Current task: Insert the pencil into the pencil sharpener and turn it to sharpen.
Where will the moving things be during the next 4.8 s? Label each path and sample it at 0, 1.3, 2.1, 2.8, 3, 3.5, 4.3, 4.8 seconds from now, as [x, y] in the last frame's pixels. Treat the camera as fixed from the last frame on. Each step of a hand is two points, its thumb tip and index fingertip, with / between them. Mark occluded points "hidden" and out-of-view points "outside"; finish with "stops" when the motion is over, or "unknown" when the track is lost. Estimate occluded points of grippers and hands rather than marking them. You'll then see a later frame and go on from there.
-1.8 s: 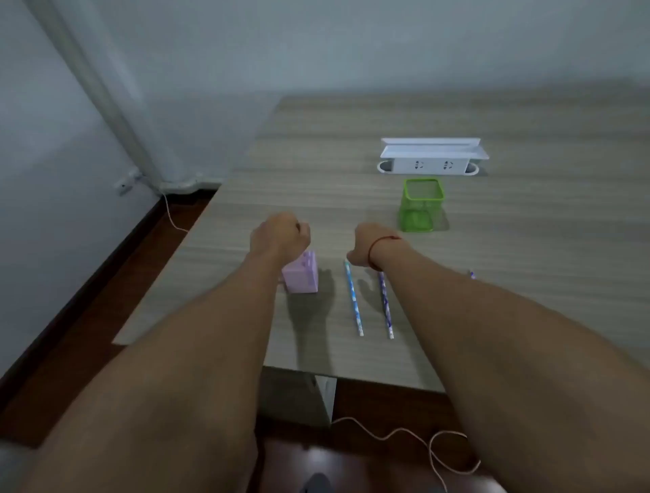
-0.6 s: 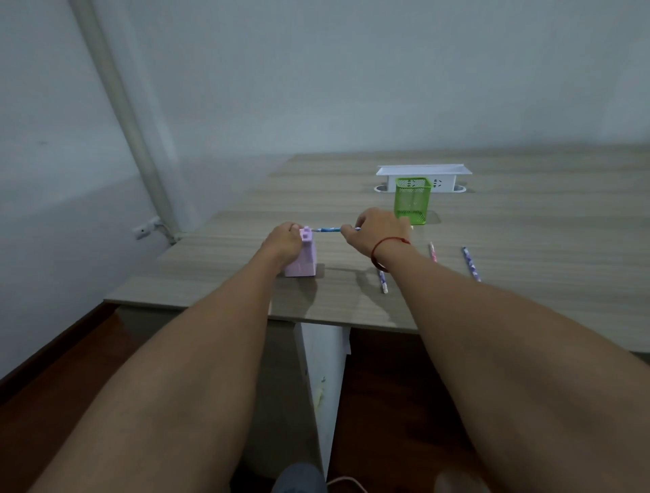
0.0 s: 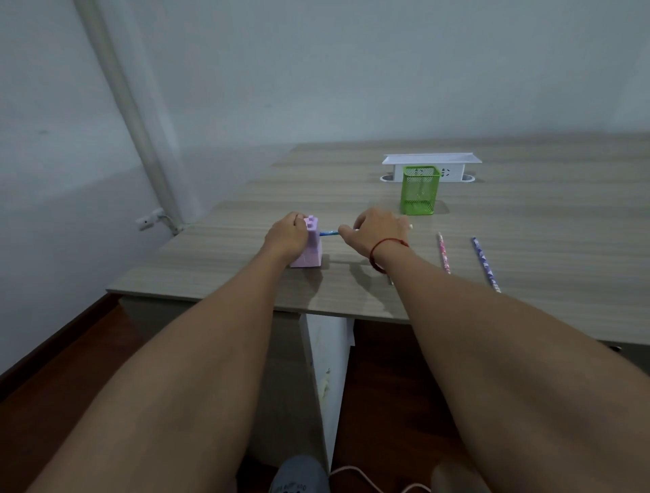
pink crank pencil sharpener: [309, 243] [300, 242] [297, 239] [301, 235] [298, 235] [296, 237] [296, 232] [298, 230]
left hand: [297, 216]/[305, 223] [267, 222]/[275, 232] [273, 252]/[279, 257] [274, 217]/[277, 210] [267, 213]/[272, 209] [264, 244]/[269, 240] [278, 250]/[277, 252] [277, 239]/[278, 240]
right hand: [343, 221]/[355, 235] [301, 222]/[312, 206] [290, 243]/[292, 216] [297, 246]/[298, 217] [298, 252]/[299, 223] [293, 241]/[295, 214] [297, 245]/[295, 218] [294, 234]/[295, 211]

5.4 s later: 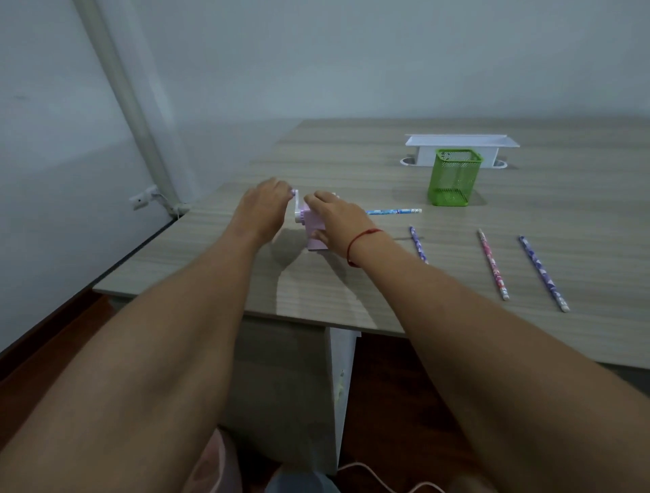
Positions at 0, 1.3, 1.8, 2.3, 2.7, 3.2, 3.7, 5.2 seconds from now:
left hand: [285, 192]/[287, 191] [286, 193]/[282, 202] [295, 240]/[290, 250] [294, 243]/[293, 248] [294, 230]/[293, 235] [284, 196]/[284, 203] [296, 233]/[290, 237] [287, 226]/[286, 215]

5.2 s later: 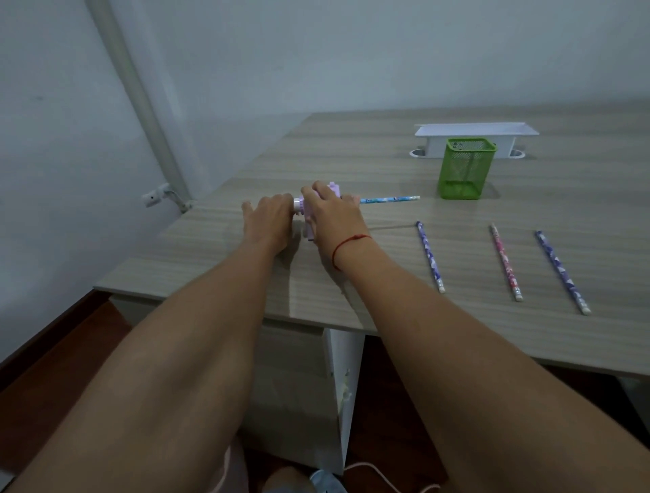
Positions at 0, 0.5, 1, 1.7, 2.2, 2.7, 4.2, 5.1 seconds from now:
left hand: [288, 222]/[287, 211] [285, 200]/[284, 208] [295, 224]/[290, 225] [277, 193]/[277, 202] [291, 218]/[281, 226] [291, 218]/[285, 216] [286, 175]/[284, 178] [290, 223]/[288, 218]

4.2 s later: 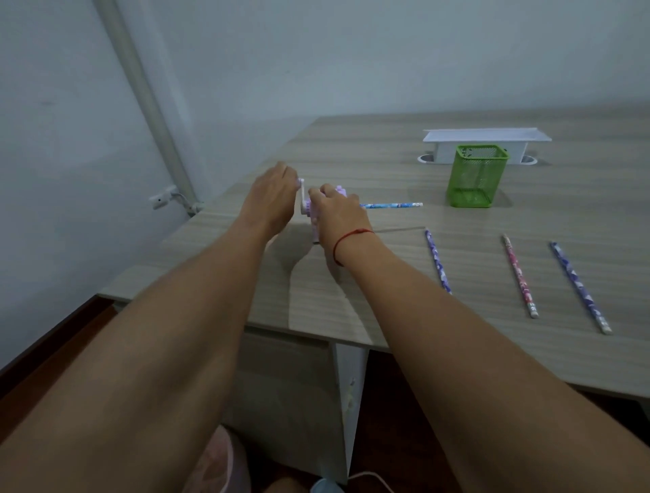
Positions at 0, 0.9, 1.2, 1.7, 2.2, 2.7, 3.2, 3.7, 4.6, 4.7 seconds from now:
left hand: [292, 182]/[290, 184] [296, 230]/[295, 225] [283, 193]/[288, 189] [292, 232]/[287, 234] [289, 217]/[292, 211] [285, 190]/[281, 198] [299, 233]/[295, 232] [284, 197]/[283, 205] [286, 190]/[280, 197] [287, 227]/[284, 232]
right hand: [324, 223]/[315, 198] [316, 223]/[308, 194] [320, 226]/[311, 197] [318, 216]/[311, 201] [318, 219]/[311, 199] [316, 214]/[311, 200] [318, 216]/[312, 191] [319, 215]/[312, 199] [316, 209]/[311, 196] [316, 209]/[310, 195]

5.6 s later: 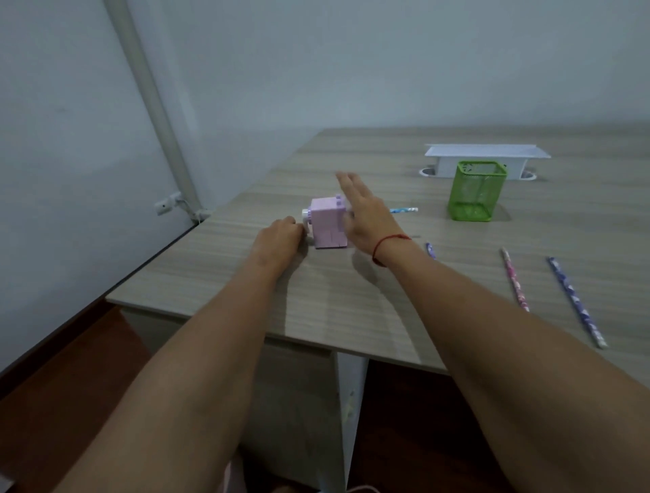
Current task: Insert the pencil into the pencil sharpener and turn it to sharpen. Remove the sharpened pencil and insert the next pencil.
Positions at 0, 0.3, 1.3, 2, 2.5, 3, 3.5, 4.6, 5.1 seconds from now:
pink crank pencil sharpener: [328, 223] [328, 222] [339, 223] [352, 241] [351, 251] [348, 258] [346, 258] [328, 262] [331, 259]
light blue patterned pencil: [392, 211] [382, 213] [452, 218] hidden hidden hidden hidden [473, 275] [473, 275]
purple patterned pencil: [431, 251] [431, 251] [431, 251] [464, 295] [441, 266] [445, 265] [412, 263] [419, 260] [419, 260]
left hand: [301, 238]/[295, 237] [305, 209]/[303, 204] [329, 200]/[336, 202] [341, 216]/[343, 219] [338, 224]/[344, 233] [332, 230]/[340, 233] [330, 230]/[337, 233] [287, 241]/[297, 250] [300, 274]/[305, 272]
right hand: [352, 215]/[339, 180] [372, 213]/[357, 209] [453, 213]/[442, 216] [439, 257]/[451, 250] [421, 245]/[415, 245] [413, 241]/[415, 245] [380, 242]/[383, 255] [334, 265]/[324, 225] [345, 273]/[319, 223]

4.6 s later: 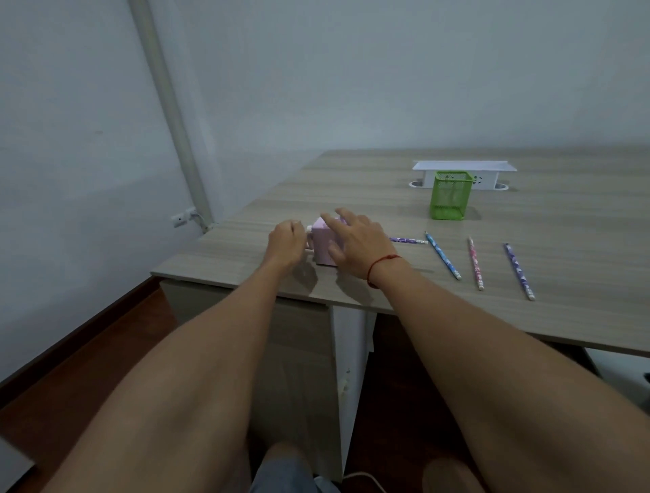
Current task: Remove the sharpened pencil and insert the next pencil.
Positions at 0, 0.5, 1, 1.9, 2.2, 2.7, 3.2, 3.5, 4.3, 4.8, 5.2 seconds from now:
left hand: [296, 226]/[303, 235] [305, 253]/[309, 254] [306, 245]/[304, 252] [300, 231]/[300, 231] [309, 255]/[303, 253] [305, 219]/[296, 224] [307, 232]/[296, 237] [303, 255]/[300, 256] [303, 204]/[291, 213] [305, 251]/[301, 253] [306, 251]/[302, 250]
right hand: [331, 241]/[324, 213] [340, 250]/[321, 212] [328, 252]/[322, 217] [327, 246]/[322, 219] [327, 244]/[321, 219] [328, 243]/[320, 218] [326, 238]/[320, 221] [328, 235]/[322, 217] [328, 236]/[319, 219] [325, 235]/[320, 219] [326, 225]/[320, 215]

